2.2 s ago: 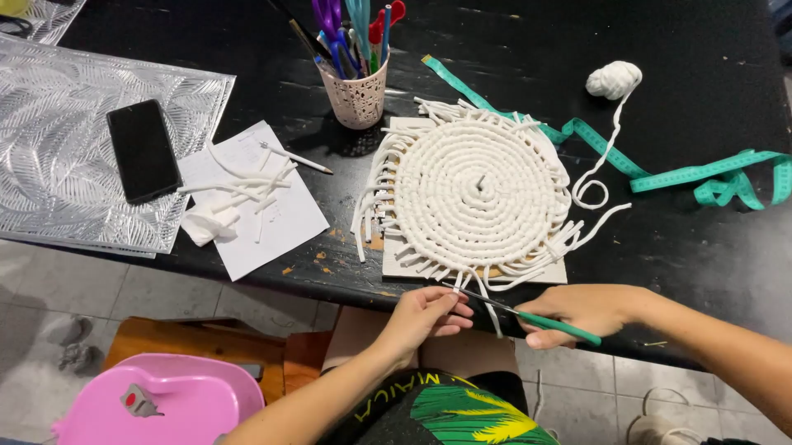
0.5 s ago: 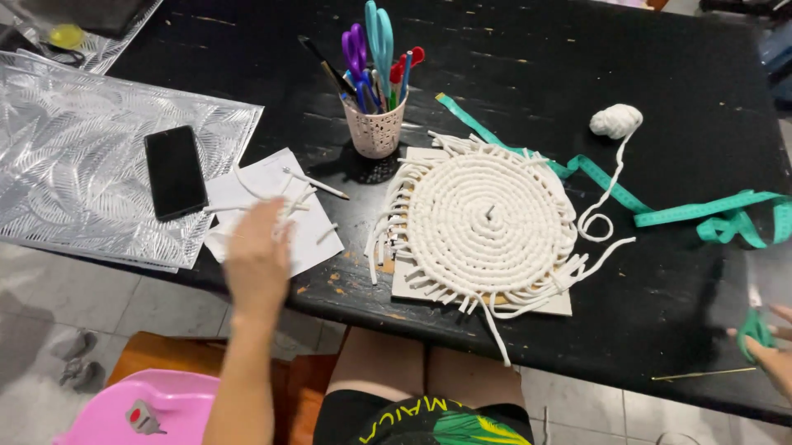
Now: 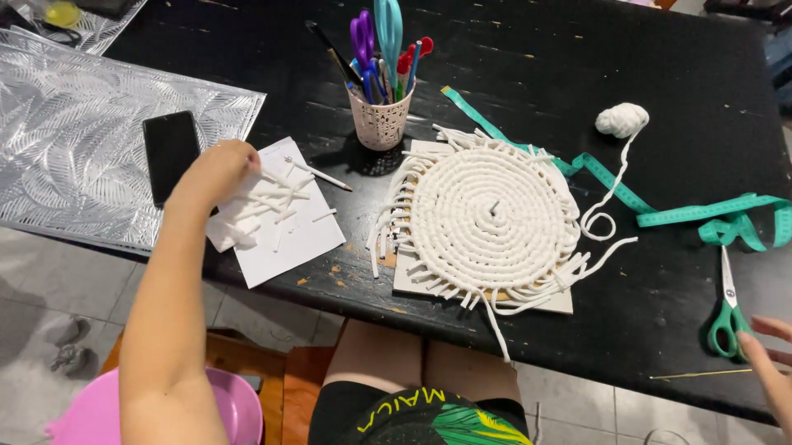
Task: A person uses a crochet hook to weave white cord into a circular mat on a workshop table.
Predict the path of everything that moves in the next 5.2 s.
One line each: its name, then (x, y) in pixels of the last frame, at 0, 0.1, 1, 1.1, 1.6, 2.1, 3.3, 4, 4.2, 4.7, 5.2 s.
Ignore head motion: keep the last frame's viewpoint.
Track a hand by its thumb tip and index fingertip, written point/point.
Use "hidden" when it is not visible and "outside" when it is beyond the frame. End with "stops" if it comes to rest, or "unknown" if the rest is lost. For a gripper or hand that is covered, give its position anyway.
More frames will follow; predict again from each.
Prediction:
length of white cord: (267, 176) (263, 153) (518, 215) (521, 222) (492, 383) (536, 357) (498, 281) (494, 257) (495, 248) (513, 262) (497, 258)
left hand: (241, 166)/(253, 176) (241, 137)/(241, 141) (478, 209)/(486, 201) (480, 218)/(489, 207) (499, 375)/(498, 373) (496, 313)/(503, 312) (483, 276)/(484, 271) (479, 268)/(490, 236) (483, 257)/(482, 230) (488, 251)/(475, 233) (483, 250)/(492, 253)
right hand: (739, 330)/(755, 317) (762, 340)/(769, 323) (557, 224)/(551, 215) (562, 235)/(557, 224) (492, 379)/(489, 355) (567, 332)/(550, 325) (500, 289)/(502, 278) (507, 272)/(505, 252) (502, 265)/(508, 240) (523, 305)/(512, 283) (498, 265)/(501, 258)

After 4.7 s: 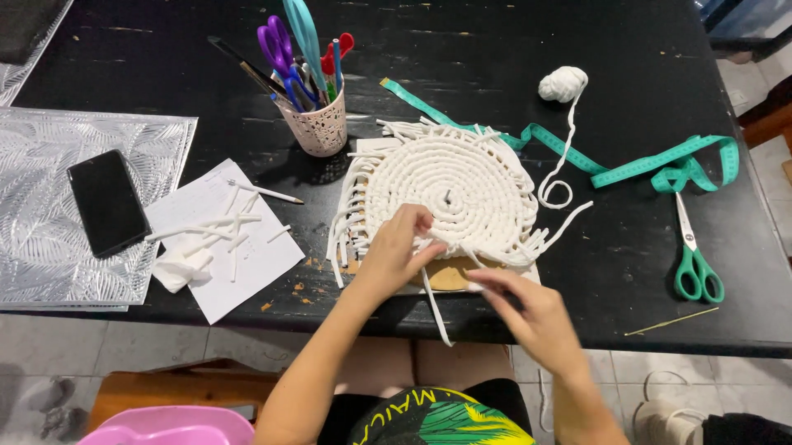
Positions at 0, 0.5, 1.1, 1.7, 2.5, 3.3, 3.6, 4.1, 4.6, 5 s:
gold crochet hook: (672, 321) (672, 321) (672, 321) (672, 321) (656, 312) (497, 199) (475, 194) (498, 234) (479, 194) (459, 203)
length of white cord: (469, 253) (453, 251) (456, 253) (473, 279) stops
left hand: (445, 245)/(430, 229) (440, 244)/(449, 246) (447, 252)/(451, 249) (434, 246)/(450, 251) (438, 246)/(451, 247) (440, 246)/(445, 246) stops
right hand: (485, 296)/(470, 275) (456, 258)/(458, 251) (458, 262)/(458, 254) (714, 312)/(684, 302) (673, 326)/(674, 312) (485, 217)/(490, 200) (466, 214)/(469, 199) (491, 233)/(487, 227) (476, 210)/(475, 192) (467, 219)/(457, 205)

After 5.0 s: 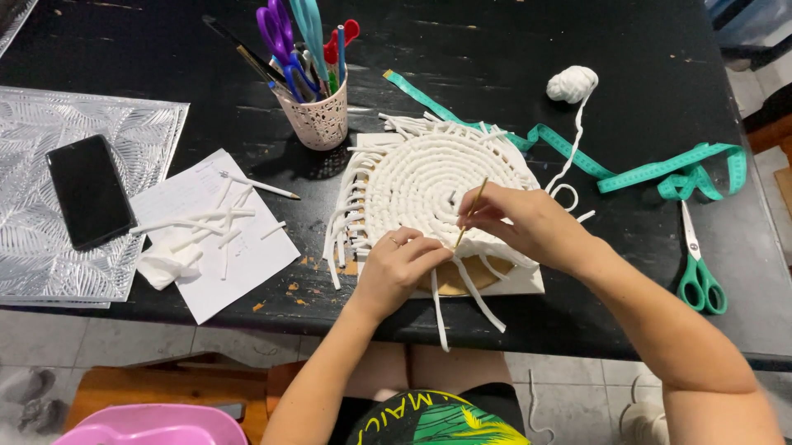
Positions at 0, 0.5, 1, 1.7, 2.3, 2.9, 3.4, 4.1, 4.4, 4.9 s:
gold crochet hook: (470, 214) (446, 200) (471, 198) (508, 226) (525, 244) (549, 243) (500, 207) (492, 205) (494, 199) (516, 214)
right hand: (471, 225)/(461, 211) (441, 208)/(433, 197) (461, 208)/(457, 191) (489, 233)/(501, 218) (515, 240)/(535, 235) (528, 243)/(541, 240) (482, 216)/(492, 200) (474, 215)/(481, 196) (475, 212)/(483, 193) (504, 215)/(521, 203)

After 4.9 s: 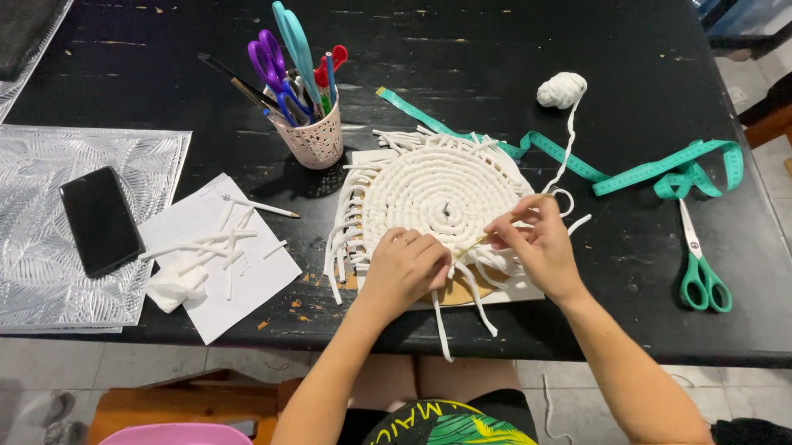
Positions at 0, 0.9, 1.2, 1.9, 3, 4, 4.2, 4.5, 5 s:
gold crochet hook: (504, 226) (455, 213) (453, 209) (455, 208) (513, 237) (519, 256) (529, 249) (522, 229) (468, 224)
right hand: (498, 224)/(515, 212) (448, 220)/(440, 208) (444, 216)/(442, 205) (447, 214)/(443, 203) (500, 239)/(512, 233) (521, 248)/(531, 249) (518, 243)/(534, 240) (514, 228)/(526, 219) (459, 231)/(459, 216)

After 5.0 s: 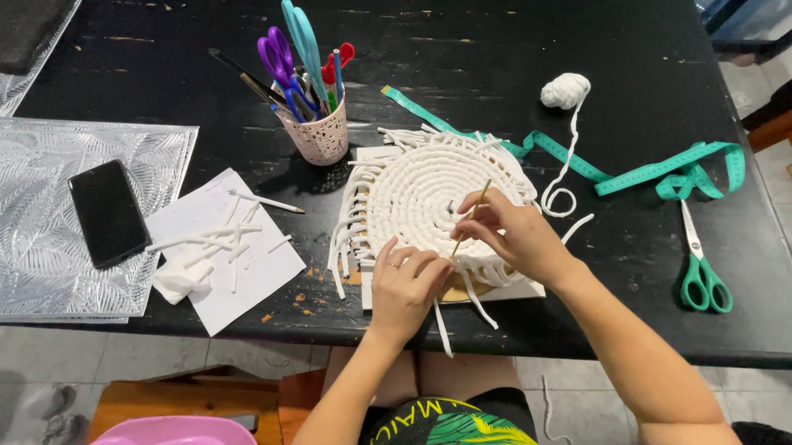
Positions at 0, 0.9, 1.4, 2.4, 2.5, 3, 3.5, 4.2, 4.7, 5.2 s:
gold crochet hook: (471, 219) (447, 208) (476, 206) (490, 207) (496, 213) (510, 232) (508, 245) (524, 232) (510, 222) (465, 277)
right hand: (462, 226)/(463, 211) (440, 212)/(436, 202) (463, 215)/(469, 201) (479, 211)/(486, 199) (487, 215)/(497, 201) (508, 228)/(524, 222) (514, 234)/(527, 237) (517, 228)/(522, 223) (507, 210)/(510, 207) (458, 259)/(460, 262)

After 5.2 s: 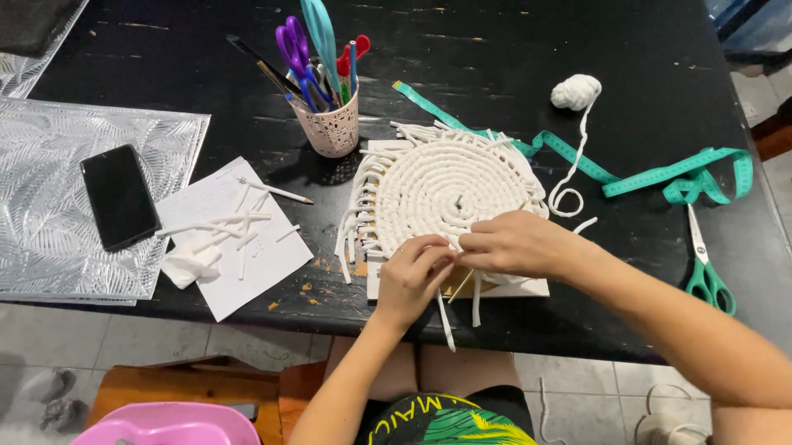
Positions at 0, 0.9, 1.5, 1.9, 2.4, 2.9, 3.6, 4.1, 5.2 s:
gold crochet hook: (473, 271) (482, 250) (478, 252) (471, 265) (472, 240) (481, 230) (483, 226) (472, 237) (445, 263)
right hand: (467, 252)/(468, 256) (479, 250)/(474, 241) (478, 253)/(471, 247) (470, 243)/(478, 245) (471, 250)/(475, 238) (470, 247)/(465, 240) (473, 254)/(471, 239) (471, 263)/(475, 248) (465, 266)/(476, 258)

